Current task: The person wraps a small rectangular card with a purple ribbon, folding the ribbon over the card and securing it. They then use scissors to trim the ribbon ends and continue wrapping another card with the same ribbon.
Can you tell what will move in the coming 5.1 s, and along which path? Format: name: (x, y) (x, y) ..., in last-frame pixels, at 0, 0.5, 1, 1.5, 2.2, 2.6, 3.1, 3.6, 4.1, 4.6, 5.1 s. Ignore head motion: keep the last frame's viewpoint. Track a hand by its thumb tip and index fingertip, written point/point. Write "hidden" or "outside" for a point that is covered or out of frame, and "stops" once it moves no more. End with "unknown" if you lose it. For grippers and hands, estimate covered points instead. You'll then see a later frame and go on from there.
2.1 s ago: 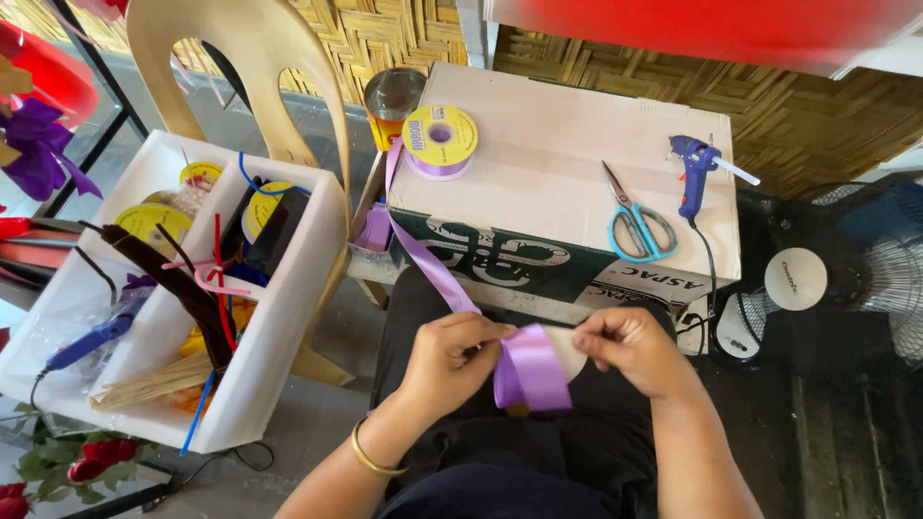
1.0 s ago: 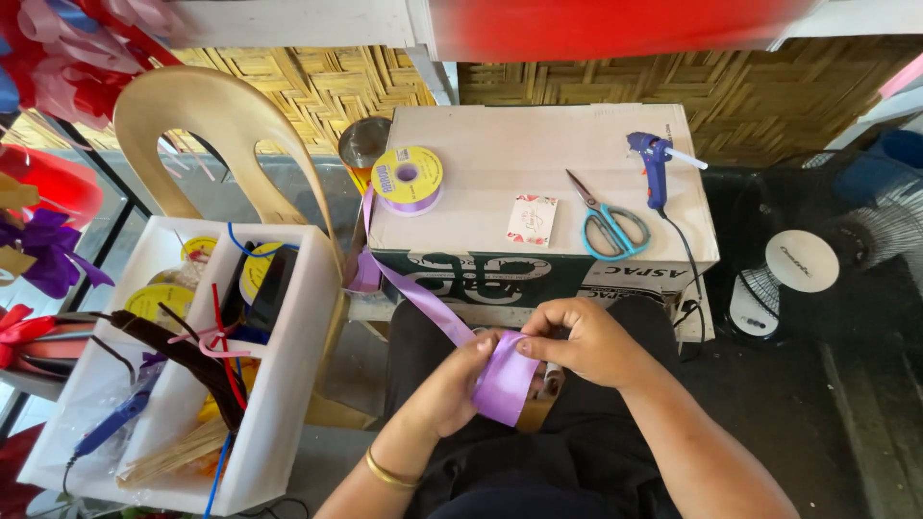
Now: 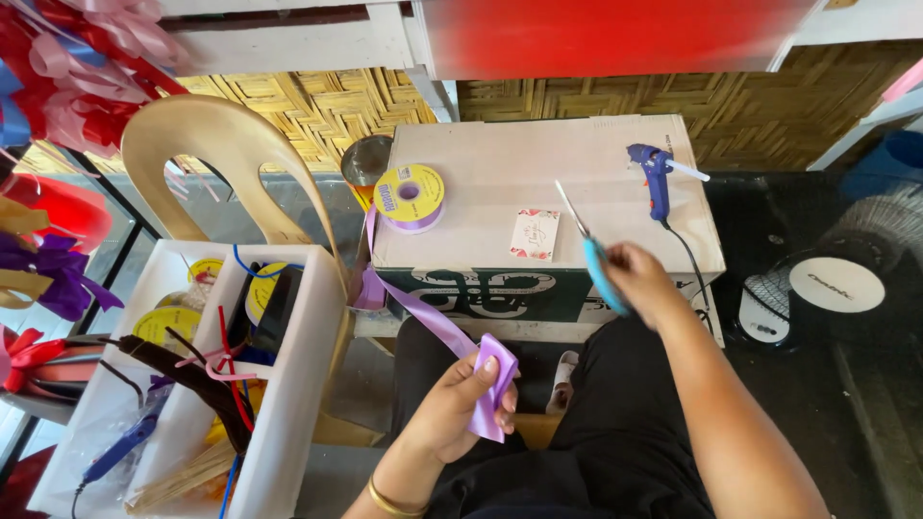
blue-handled scissors: (593, 251) (596, 453) (595, 437) (605, 444) (619, 379) (598, 370) (573, 424) (613, 485) (609, 468) (597, 462) (603, 272)
folded purple ribbon bundle: (492, 385) (486, 384) (533, 408) (526, 405) (538, 408) (558, 462) (495, 408) (516, 407) (540, 419) (542, 431) (507, 391)
left hand: (496, 360)/(505, 382) (488, 361)/(497, 381) (541, 398)/(542, 428) (532, 400)/(539, 427) (544, 405)/(548, 423) (529, 420)/(538, 358) (490, 401)/(524, 417) (511, 405)/(534, 427) (539, 418)/(534, 452) (542, 428)/(536, 463) (507, 368)/(522, 387)
right hand: (595, 261)/(598, 268) (623, 473)/(561, 487) (625, 437)/(572, 447) (639, 450)/(594, 477) (592, 416)/(592, 407) (577, 417)/(569, 392) (613, 457)/(543, 457) (682, 505)/(570, 506) (688, 474)/(583, 498) (660, 479)/(580, 500) (593, 293)/(609, 297)

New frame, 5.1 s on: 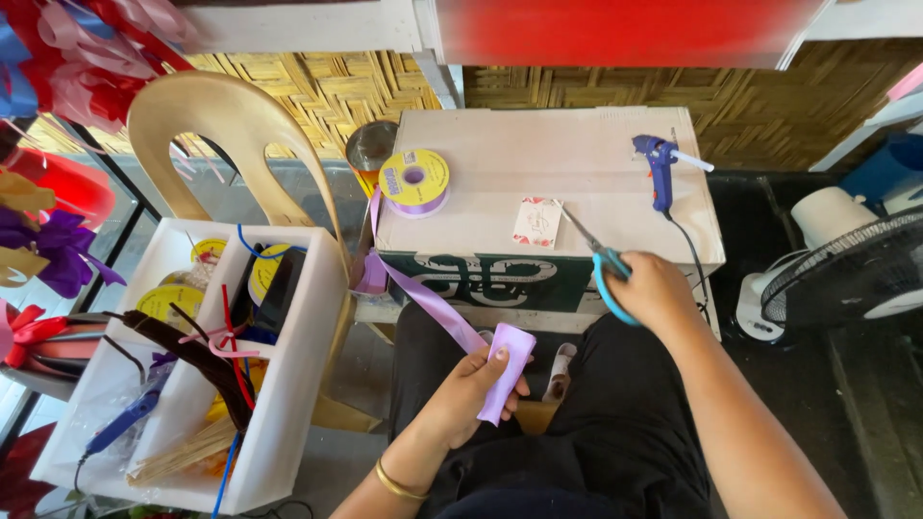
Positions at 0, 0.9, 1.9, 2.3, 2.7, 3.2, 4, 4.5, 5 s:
blue-handled scissors: (601, 259) (614, 219) stops
folded purple ribbon bundle: (505, 371) (514, 372) (493, 352) (515, 371) (469, 365) (366, 265) hidden hidden hidden
long purple ribbon strand: (441, 311) (441, 311) (441, 311) (441, 311) (441, 311) (441, 311) (450, 326) (609, 318) hidden
left hand: (505, 348)/(520, 368) (512, 356)/(523, 347) (488, 340)/(494, 348) (513, 367)/(523, 369) (441, 369)/(449, 362) (356, 275)/(359, 271) (405, 194)/(399, 185) (411, 173)/(405, 183) (420, 178)/(414, 185)
right hand: (591, 279)/(607, 284) (532, 350)/(527, 346) (498, 391)/(496, 391) (525, 358)/(525, 354) (497, 341)/(492, 338) (513, 368)/(509, 362) (479, 368)/(487, 374) (776, 423)/(777, 404) unknown

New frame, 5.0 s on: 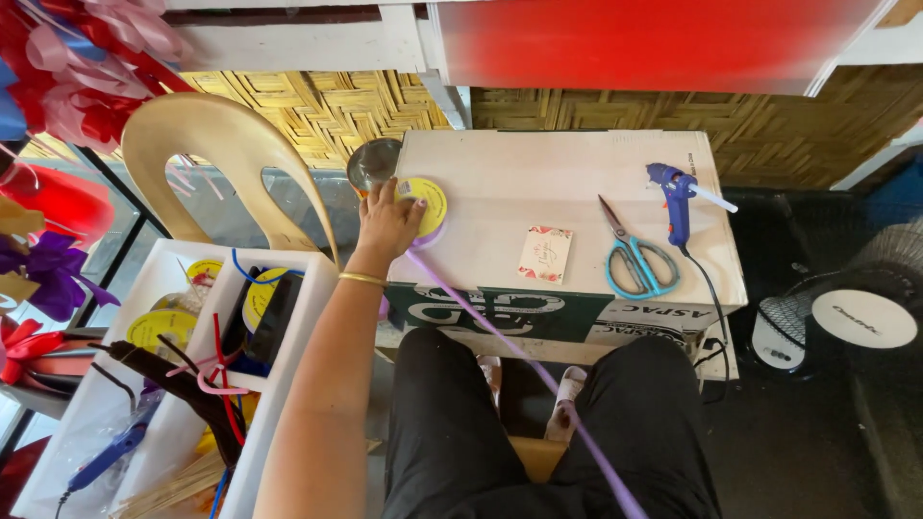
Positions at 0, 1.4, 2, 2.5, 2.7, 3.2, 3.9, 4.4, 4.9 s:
small floral card: (547, 254) (547, 254) (547, 254) (547, 254) (547, 254) (547, 254) (506, 346) (513, 416) (527, 434)
long purple ribbon strand: hidden (549, 410) outside outside outside (446, 506) (443, 492) (497, 512) outside
left hand: (425, 201)/(418, 206) (454, 211)/(440, 188) (537, 460)/(532, 460) (364, 418)/(376, 387) (489, 497)/(451, 406) (471, 420)/(478, 424) (471, 403)/(469, 408) (497, 418)/(500, 419) (511, 431)/(508, 447)

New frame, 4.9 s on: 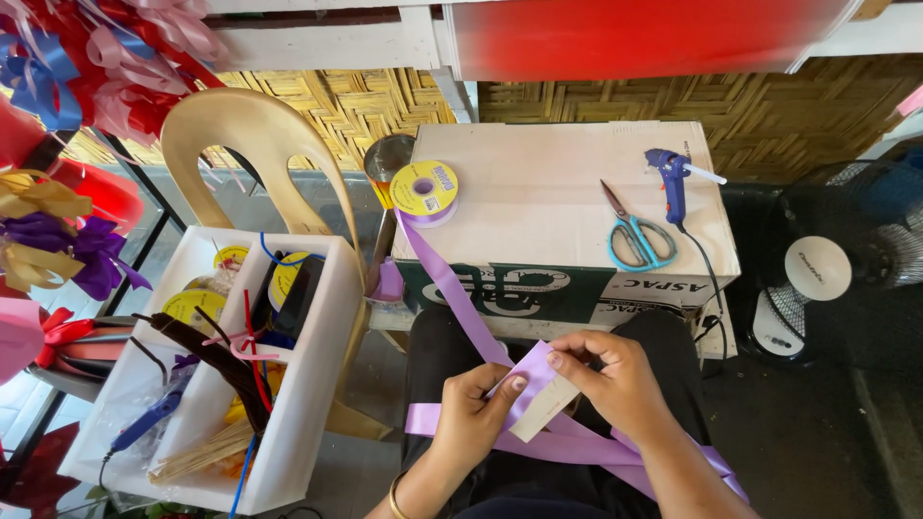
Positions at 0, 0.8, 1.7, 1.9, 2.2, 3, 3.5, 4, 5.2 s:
small floral card: (537, 392) (546, 416) (565, 389) (559, 408) (551, 447) (567, 388) (564, 382) (551, 415) (549, 433)
long purple ribbon strand: (529, 378) (531, 408) (554, 378) (546, 395) (535, 437) (556, 375) (556, 366) (536, 401) (534, 420)
left hand: (523, 377)/(521, 395) (522, 399)/(537, 397) (529, 413)/(521, 412) (528, 411)/(532, 407) (537, 393)/(546, 373) (523, 397)/(534, 384) (523, 387)/(497, 401) (532, 401)/(544, 391) (541, 385)/(552, 374)
right hand: (551, 359)/(549, 356) (555, 364)/(556, 371) (588, 349)/(584, 346) (577, 362)/(572, 358) (541, 393)/(522, 332) (591, 351)/(585, 351) (584, 355)/(545, 344) (570, 368)/(563, 362) (543, 382)/(525, 333)

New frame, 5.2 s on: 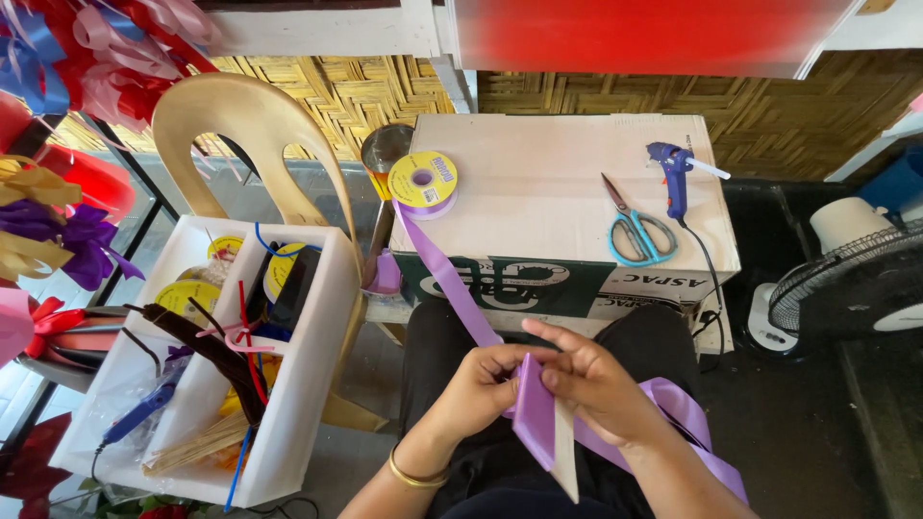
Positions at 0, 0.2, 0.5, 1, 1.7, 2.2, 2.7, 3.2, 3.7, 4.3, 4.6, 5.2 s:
small floral card: (548, 425) (573, 384) (560, 369) (549, 436) (572, 386) (580, 382) (570, 382) (577, 381) (573, 385) (578, 401) (566, 367) (549, 400)
long purple ribbon strand: (534, 412) (566, 370) (551, 355) (530, 424) (562, 373) (571, 369) (558, 369) (568, 368) (563, 371) (563, 384) (556, 353) (535, 384)
left hand: (541, 377)/(552, 367) (529, 380)/(522, 389) (519, 376)/(499, 392) (543, 386)/(556, 372) (522, 404)/(537, 396) (533, 379)/(529, 384) (522, 398)/(536, 381) (532, 382)/(522, 390) (522, 403)/(518, 407) (542, 387)/(539, 386) (533, 369)/(501, 384) (533, 384)/(541, 359)
right hand: (543, 374)/(524, 325) (550, 367)/(521, 339) (592, 341)/(580, 335) (545, 382)/(527, 326) (595, 341)/(590, 336) (556, 366)/(529, 337) (597, 341)/(588, 340) (556, 379)/(526, 339) (597, 343)/(591, 347) (586, 386)/(525, 330) (604, 341)/(582, 334) (570, 357)/(554, 335)

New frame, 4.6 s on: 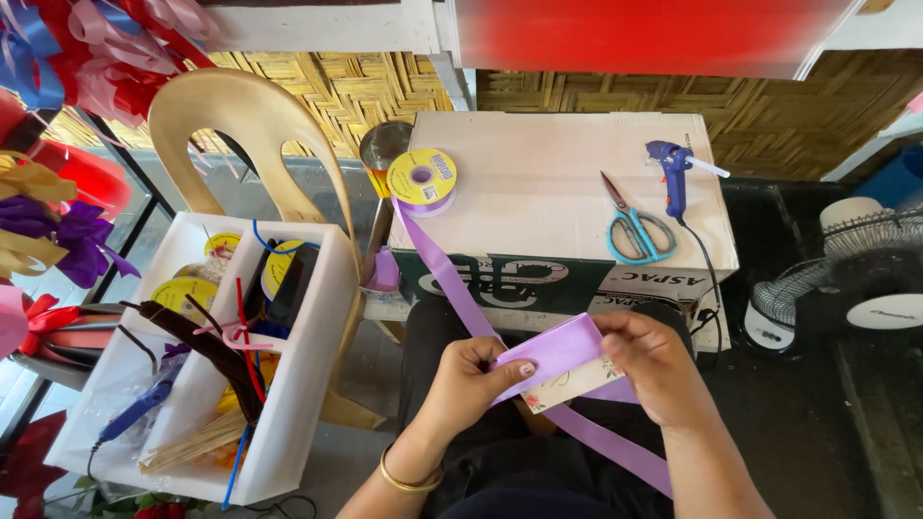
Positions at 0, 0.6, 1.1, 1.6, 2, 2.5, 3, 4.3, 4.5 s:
small floral card: (565, 365) (548, 398) (561, 373) (550, 405) (585, 428) (578, 379) (545, 434) (570, 423) (567, 372)
long purple ribbon strand: (555, 350) (534, 382) (553, 358) (537, 388) (567, 412) (567, 367) (531, 419) (561, 401) (561, 357)
left hand: (532, 367)/(499, 382) (532, 382)/(540, 356) (525, 370)/(494, 389) (534, 397)/(537, 390) (545, 388)/(539, 379) (525, 400)/(528, 393) (543, 386)/(560, 360) (531, 382)/(531, 383) (521, 362)/(501, 378)
right hand: (603, 338)/(580, 331) (569, 354)/(553, 332) (608, 339)/(574, 333) (574, 354)/(561, 336) (542, 375)/(529, 314) (609, 341)/(601, 337) (548, 379)/(529, 317) (535, 379)/(514, 335) (602, 345)/(562, 338)

